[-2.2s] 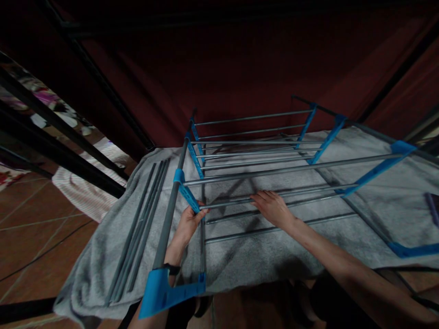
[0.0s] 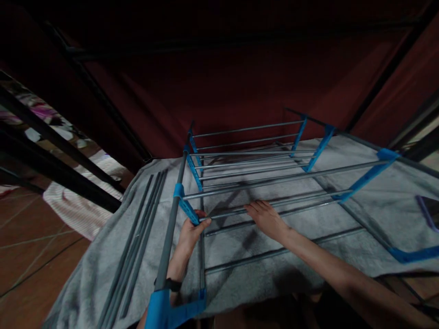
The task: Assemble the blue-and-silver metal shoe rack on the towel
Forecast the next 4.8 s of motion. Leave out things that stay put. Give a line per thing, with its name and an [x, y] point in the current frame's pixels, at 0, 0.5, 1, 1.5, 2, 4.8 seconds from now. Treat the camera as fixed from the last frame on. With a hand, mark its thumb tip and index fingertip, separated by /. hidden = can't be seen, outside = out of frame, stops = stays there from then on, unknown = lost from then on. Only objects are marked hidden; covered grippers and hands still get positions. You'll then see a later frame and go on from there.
silver metal rod: [281, 250] [281, 250] [281, 250] [281, 250] [281, 250] [292, 256]
left hand: [210, 220]/[205, 216] [211, 219]/[205, 218] [211, 219]/[205, 220] [211, 220]/[204, 220] [211, 219]/[204, 220] [181, 257]/[178, 246]
right hand: [250, 213]/[244, 209] [248, 215]/[245, 211] [248, 215]/[244, 211] [248, 215]/[245, 212] [246, 216]/[244, 212] [276, 277]/[268, 267]

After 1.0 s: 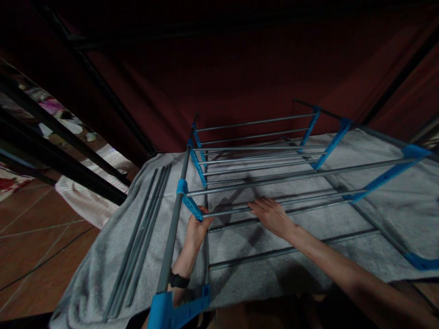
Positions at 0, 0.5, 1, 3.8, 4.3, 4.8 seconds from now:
blue-and-silver shoe rack frame: [264, 177] [264, 178] [265, 177] [265, 174] [258, 169] hidden
silver metal rod: [292, 249] [292, 249] [292, 249] [298, 257] [299, 254] [298, 253]
left hand: [214, 215]/[208, 216] [214, 216]/[207, 216] [214, 216]/[207, 216] [184, 251]/[182, 240] [185, 256]/[185, 246] unknown
right hand: [252, 212]/[248, 208] [252, 212]/[249, 209] [250, 213]/[248, 209] [280, 276]/[272, 265] [281, 273]/[271, 264] [283, 271]/[273, 264]

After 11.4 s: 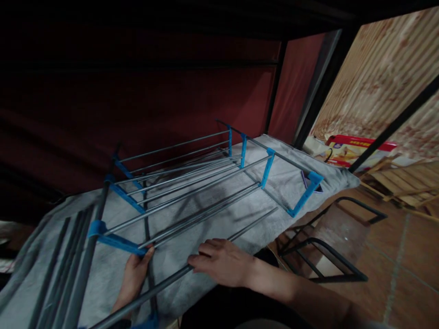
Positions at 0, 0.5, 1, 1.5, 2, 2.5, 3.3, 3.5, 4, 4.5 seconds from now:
silver metal rod: [216, 249] [220, 230] [254, 216] [250, 212] stops
left hand: [154, 248]/[151, 247] [155, 247]/[152, 246] [154, 247]/[152, 245] [160, 251]/[153, 249] [155, 251]/[151, 243] [154, 254]/[152, 253] [160, 252]/[157, 248] [160, 252]/[157, 248] [161, 250]/[157, 247] [163, 242]/[159, 247]
right hand: [192, 274]/[191, 263] [211, 241]/[205, 240] [253, 226]/[244, 226] [240, 216]/[228, 213] [205, 224]/[200, 224] [205, 225]/[200, 224] [207, 224]/[203, 224] [207, 224]/[203, 224] [206, 225]/[202, 224] [207, 224]/[200, 221]

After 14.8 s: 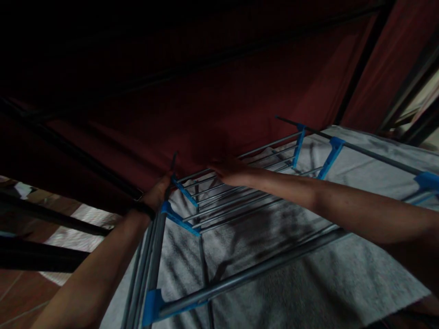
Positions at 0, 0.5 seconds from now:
right hand: [217, 173]/[208, 170] [198, 174]/[196, 174]

